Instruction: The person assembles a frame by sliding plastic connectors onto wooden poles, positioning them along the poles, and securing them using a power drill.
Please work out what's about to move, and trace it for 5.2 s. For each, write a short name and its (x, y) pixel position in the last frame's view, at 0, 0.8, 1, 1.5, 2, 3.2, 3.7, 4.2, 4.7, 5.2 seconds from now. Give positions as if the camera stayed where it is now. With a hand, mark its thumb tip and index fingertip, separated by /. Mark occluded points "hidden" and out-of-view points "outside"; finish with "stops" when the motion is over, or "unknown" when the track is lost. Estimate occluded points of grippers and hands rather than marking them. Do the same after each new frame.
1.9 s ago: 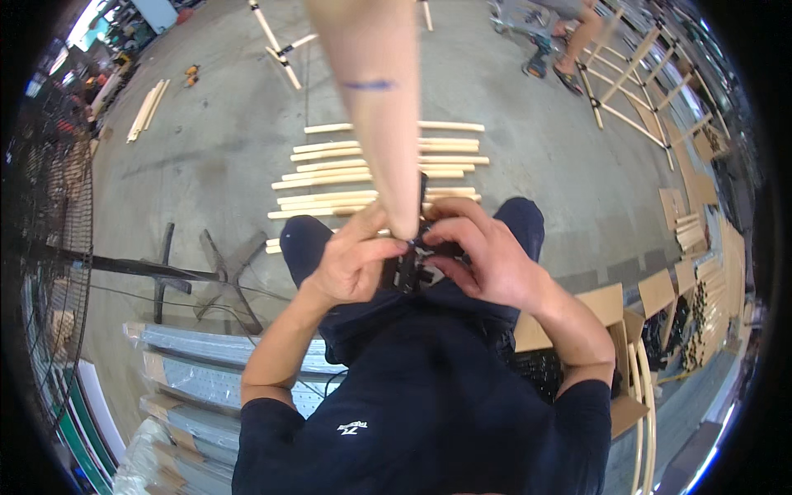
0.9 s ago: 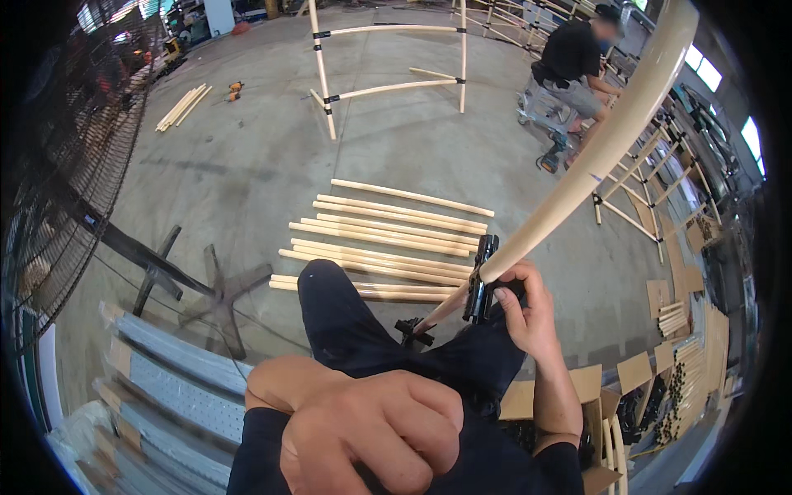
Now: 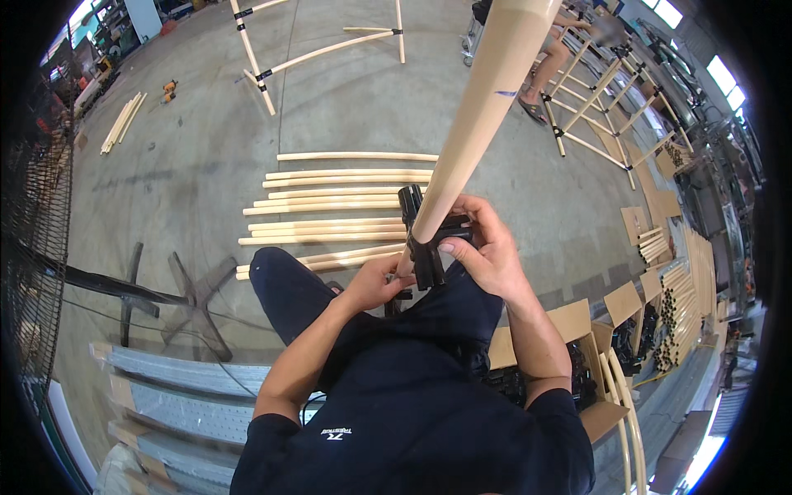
long beige pole with black connectors: (427, 226) (419, 223) (417, 226) (420, 188) (462, 216) (535, 182) (607, 29) outside outside (155, 20)
black T-shaped connector: (423, 240) (411, 245) (410, 249) (413, 209) (444, 190) (557, 126) hidden hidden hidden outside
left hand: (413, 287)/(414, 265) (430, 300)/(384, 210) (431, 302)/(382, 212) (364, 223)/(354, 198) (369, 283)/(374, 300) (380, 276)/(375, 291) (331, 233)/(350, 253) (249, 103)/(272, 112) (164, 73)/(186, 78) (144, 155)/(156, 146)
right hand: (442, 243)/(446, 204) (433, 249)/(430, 221) (432, 250)/(428, 223) (437, 202)/(427, 186) (490, 180)/(472, 168) (571, 117)/(572, 125) unknown

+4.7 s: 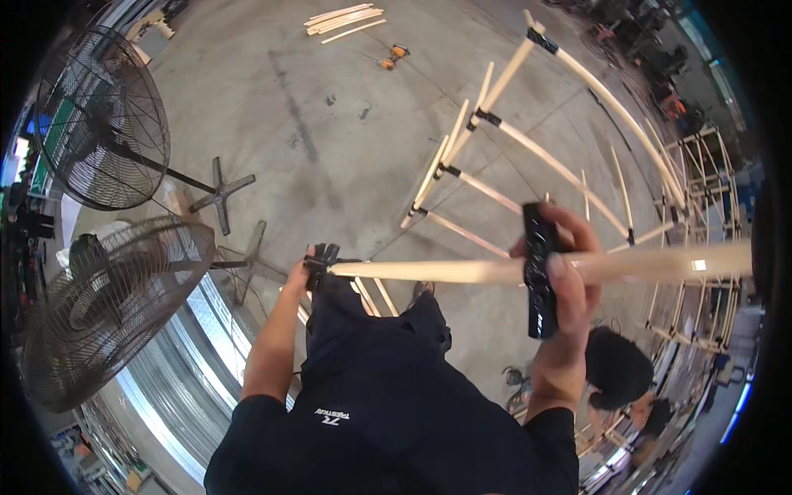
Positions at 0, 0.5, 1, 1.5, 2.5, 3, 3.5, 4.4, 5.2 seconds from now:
long beige pole with black connectors: (489, 271) (384, 105) (411, 54) (404, 77) stops
black T-shaped connector: (540, 270) (377, 35) (415, 9) (417, 56) (409, 69) stops
beige pole frame with black joints: (538, 161) (538, 161) (538, 161) (538, 161) (538, 161) (538, 161) (545, 64) (537, 223) (548, 127)
left hand: (307, 247)/(322, 257) (278, 216)/(289, 222) (288, 108)/(289, 122) (317, 92)/(312, 100) (324, 65)/(321, 75) (335, 41)/(332, 49) (468, 95)/(460, 108) (535, 107)/(522, 108) (571, 61)/(559, 55)
right hand: (548, 264)/(541, 207) (370, 19)/(370, 24) (416, 4)/(413, 12) (419, 56)/(418, 61) (431, 39)/(441, 43) (530, 47)/(557, 54) (519, 53)/(534, 61) (583, 207)/(614, 243) (542, 272)/(533, 271)

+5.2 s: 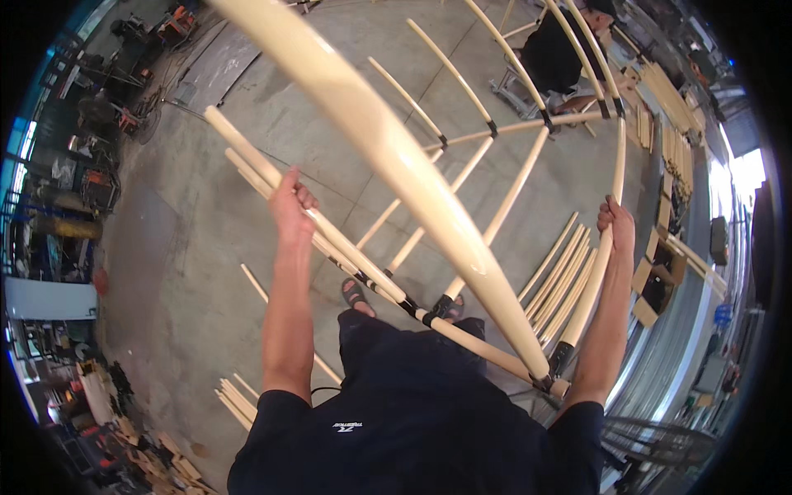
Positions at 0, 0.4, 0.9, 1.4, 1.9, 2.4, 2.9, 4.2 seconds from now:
beige pole frame with black joints: (476, 204) (380, 198) (365, 218) (361, 217) (384, 197) (402, 212) (398, 216) (410, 209)
left hand: (295, 165)/(294, 186) (214, 189)/(217, 204) (249, 274)/(256, 265) (280, 316)/(314, 285) (441, 281)/(444, 268) (346, 382)/(334, 377) (364, 455)/(358, 452) (375, 439)/(378, 440)
right hand: (611, 196)/(608, 202) (485, 158)/(484, 163) (470, 170)/(467, 175) (464, 172)/(462, 178) (402, 286)/(406, 265) (472, 301)/(474, 298) (479, 311)/(481, 308) (489, 427)/(484, 422)

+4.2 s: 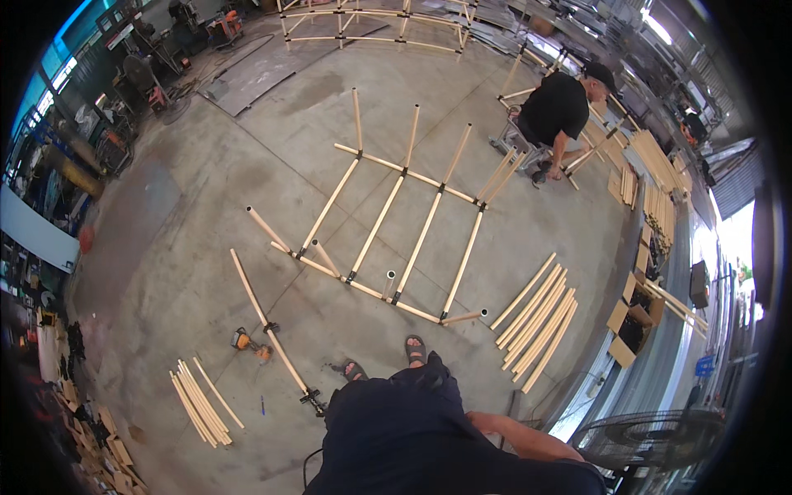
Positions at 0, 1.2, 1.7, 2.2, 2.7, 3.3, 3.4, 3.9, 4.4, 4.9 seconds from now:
long beige pole with black connectors: (272, 337) (272, 337) (272, 337) (272, 337) (272, 337) (272, 337) (278, 340) (254, 349) (273, 299) (368, 316)
black T-shaped connector: (270, 327) (270, 327) (270, 327) (270, 327) (270, 327) (270, 327) (272, 327) (249, 342) (266, 296) (370, 311)
left hand: (332, 437)/(336, 440) (307, 450)/(312, 452) (349, 455)/(349, 454) (313, 429)/(315, 429) (292, 414)/(292, 415) (293, 360)/(287, 364) (294, 356)/(292, 362) (276, 368)/(273, 371) (265, 350)/(257, 347) (304, 341)/(295, 333)
right hand: (461, 431)/(455, 428) (498, 402)/(494, 402) (495, 373)/(492, 376) (462, 369)/(459, 367) (393, 376)/(400, 373) (368, 351)/(371, 333) (363, 349)/(365, 333) (352, 363)/(352, 349) (281, 316)/(285, 301) (377, 331)/(372, 315)

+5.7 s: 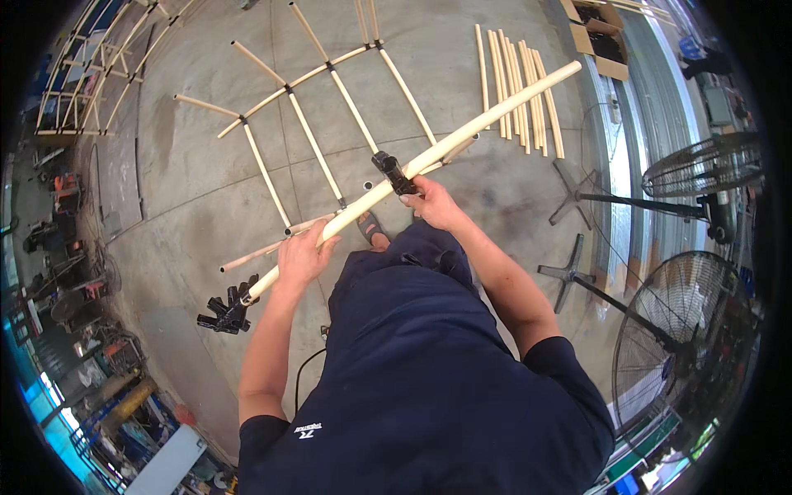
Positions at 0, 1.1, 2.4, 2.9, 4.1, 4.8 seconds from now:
long beige pole with black connectors: (386, 188) (367, 174) (358, 189) (326, 210) (356, 210) (351, 214)
black T-shaped connector: (395, 174) (363, 173) (356, 185) (356, 191) (377, 199) (331, 222)
left hand: (337, 239)/(325, 227) (306, 226)/(298, 220) (298, 232)/(287, 224) (304, 238)/(293, 232) (318, 246)/(308, 236) (280, 265)/(272, 256)
right hand: (402, 199)/(401, 185) (437, 157)/(442, 148) (359, 209)/(366, 196) (414, 177)/(416, 152) (410, 196)/(403, 177) (514, 152)/(517, 132)

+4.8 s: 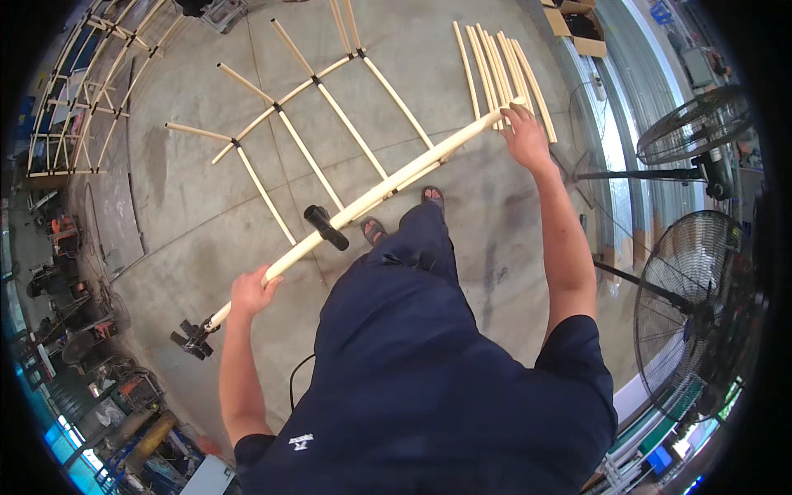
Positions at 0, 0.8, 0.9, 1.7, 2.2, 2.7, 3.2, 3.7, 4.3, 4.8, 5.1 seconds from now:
long beige pole with black connectors: (346, 217) (345, 225) (349, 223) (351, 188) (347, 198) (328, 202) (401, 234) (412, 236) (394, 222) (428, 222) (434, 219)
black T-shaped connector: (327, 228) (336, 232) (339, 229) (350, 185) (337, 192) (315, 199) (392, 236) (404, 235) (404, 194) (489, 173) hidden
black plastic connector: hidden hidden hidden hidden hidden hidden (344, 309) (361, 286) (378, 260) stops
left hand: (281, 280)/(271, 272) (293, 284)/(284, 277) (298, 281)/(289, 275) (347, 262)/(336, 266) (358, 259)/(350, 260) (347, 255)/(339, 251) (396, 259)/(387, 258) (400, 254)/(387, 250) (377, 264)/(376, 262) (380, 262)/(373, 261) (376, 271)/(362, 273)
right hand: (504, 132)/(503, 112) (512, 111)/(508, 90) (520, 97)/(524, 79) (415, 108)/(395, 113) (373, 194)/(351, 169) (347, 208)/(326, 183) (406, 244)/(390, 225) (413, 240)/(410, 227) (400, 199)/(404, 184) (487, 167)/(485, 172) (480, 170)/(480, 177)

